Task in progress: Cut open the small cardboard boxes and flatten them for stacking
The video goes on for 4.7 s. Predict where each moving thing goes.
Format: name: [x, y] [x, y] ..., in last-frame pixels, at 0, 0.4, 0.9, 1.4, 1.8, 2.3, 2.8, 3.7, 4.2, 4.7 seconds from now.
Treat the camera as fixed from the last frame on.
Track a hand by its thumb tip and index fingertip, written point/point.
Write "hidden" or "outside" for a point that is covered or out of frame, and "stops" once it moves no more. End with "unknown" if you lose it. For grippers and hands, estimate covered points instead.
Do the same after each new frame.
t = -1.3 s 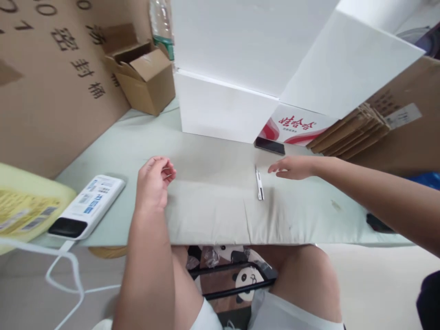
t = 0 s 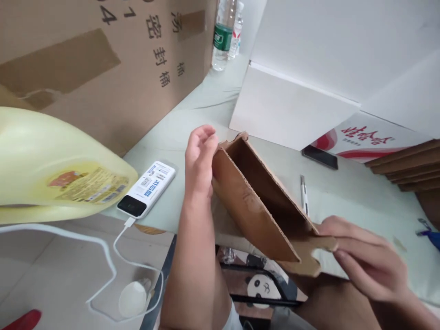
small taped cardboard box: [265, 206] [265, 187] [270, 178] [278, 192] [281, 193] [274, 156] [284, 157] [290, 177] [286, 177] [287, 179]
right hand: [329, 241]/[314, 247] [347, 235]/[336, 237] [328, 212]/[317, 205] [342, 219]/[337, 205] [353, 223]/[341, 200] [344, 222]/[331, 192] [355, 223]/[367, 198] [349, 217]/[362, 199] [346, 226]/[331, 207] [306, 209]/[301, 203]

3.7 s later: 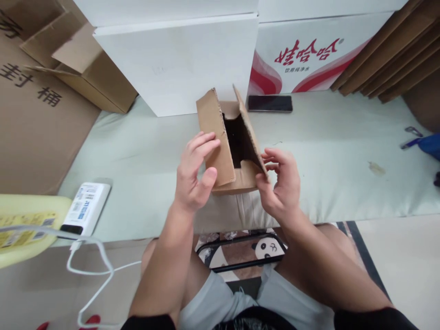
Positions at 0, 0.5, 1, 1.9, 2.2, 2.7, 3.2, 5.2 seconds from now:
small taped cardboard box: [230, 147] [228, 148] [232, 150] [250, 164] [249, 161] [247, 161] [245, 163] [249, 162]
silver utility knife: hidden hidden hidden [342, 169] [315, 173] [306, 178] [294, 177] [361, 233]
left hand: [216, 169]/[223, 143] [220, 169]/[228, 146] [230, 171]/[231, 148] [251, 185]/[253, 163] [252, 184]/[253, 163] [251, 185]/[253, 165] [250, 184]/[252, 166] [248, 183]/[249, 165]
right hand: [256, 177]/[259, 152] [249, 189]/[236, 172] [256, 174]/[254, 169] [327, 154]/[326, 165] [299, 168]/[278, 156] [274, 174]/[271, 161] [271, 171]/[263, 162] [319, 203]/[300, 202]

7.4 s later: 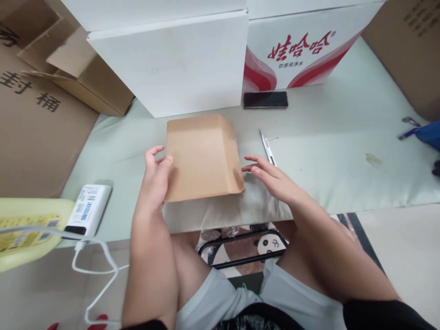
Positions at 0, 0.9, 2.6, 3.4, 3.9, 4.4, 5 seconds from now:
small taped cardboard box: [203, 158] [216, 151] [217, 158] [218, 190] [226, 196] [210, 148] [212, 129]
right hand: [248, 166]/[242, 158] [241, 192]/[256, 135] [276, 157]/[276, 148] [272, 167]/[270, 147] [272, 152]/[269, 156] [280, 145]/[265, 147] [254, 170]/[253, 168]

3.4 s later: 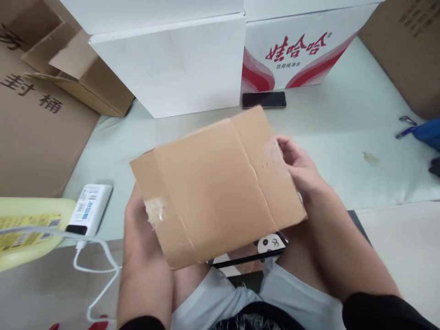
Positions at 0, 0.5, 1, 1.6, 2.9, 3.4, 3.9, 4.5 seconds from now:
small taped cardboard box: [217, 188] [224, 194] [209, 147] [213, 128] [362, 50] stops
small taped cardboard box: [88, 73] [88, 73] [88, 73] [88, 73] [88, 73] [88, 73] [108, 94] [214, 175]
right hand: [269, 165]/[268, 146] [269, 151]/[267, 155] [278, 144]/[263, 146] [252, 169]/[252, 167] [339, 103]/[340, 95] [155, 122]/[149, 120] [79, 133]/[78, 129] [214, 240]/[209, 241]

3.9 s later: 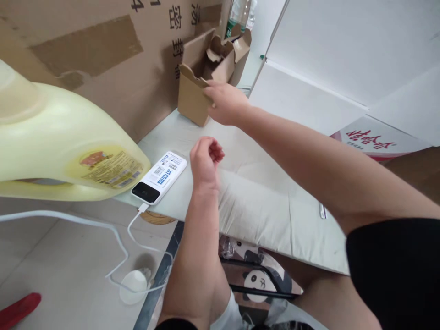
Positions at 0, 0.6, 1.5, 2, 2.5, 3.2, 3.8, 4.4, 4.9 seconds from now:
small taped cardboard box: [204, 81] [266, 192] [267, 185] [261, 183] [290, 156] [268, 159] [279, 170] [291, 188] [292, 188]
silver utility knife: [322, 210] [322, 210] [322, 210] [322, 210] [322, 210] [322, 210] [337, 196] [409, 221] [409, 223]
left hand: [211, 139]/[213, 145] [278, 139]/[260, 139] [306, 159]/[289, 142] [295, 153]/[293, 153] unknown
right hand: [208, 107]/[203, 102] [333, 259]/[328, 258] [372, 226]/[359, 200] [352, 205]/[326, 192] [366, 226]/[352, 191] [331, 206]/[329, 189] [339, 200]/[340, 191] [423, 229]/[432, 232] [412, 229]/[418, 232]

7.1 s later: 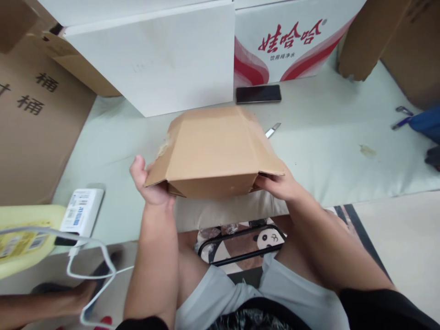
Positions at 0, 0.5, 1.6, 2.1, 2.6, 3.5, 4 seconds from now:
small taped cardboard box: [214, 151] [212, 137] [218, 161] [213, 204] [204, 171] [232, 112] hidden
right hand: [250, 178]/[246, 176] [253, 159]/[258, 162] [262, 155]/[249, 146] [299, 176]/[255, 190] [252, 170]/[254, 133] [265, 158]/[264, 162] unknown

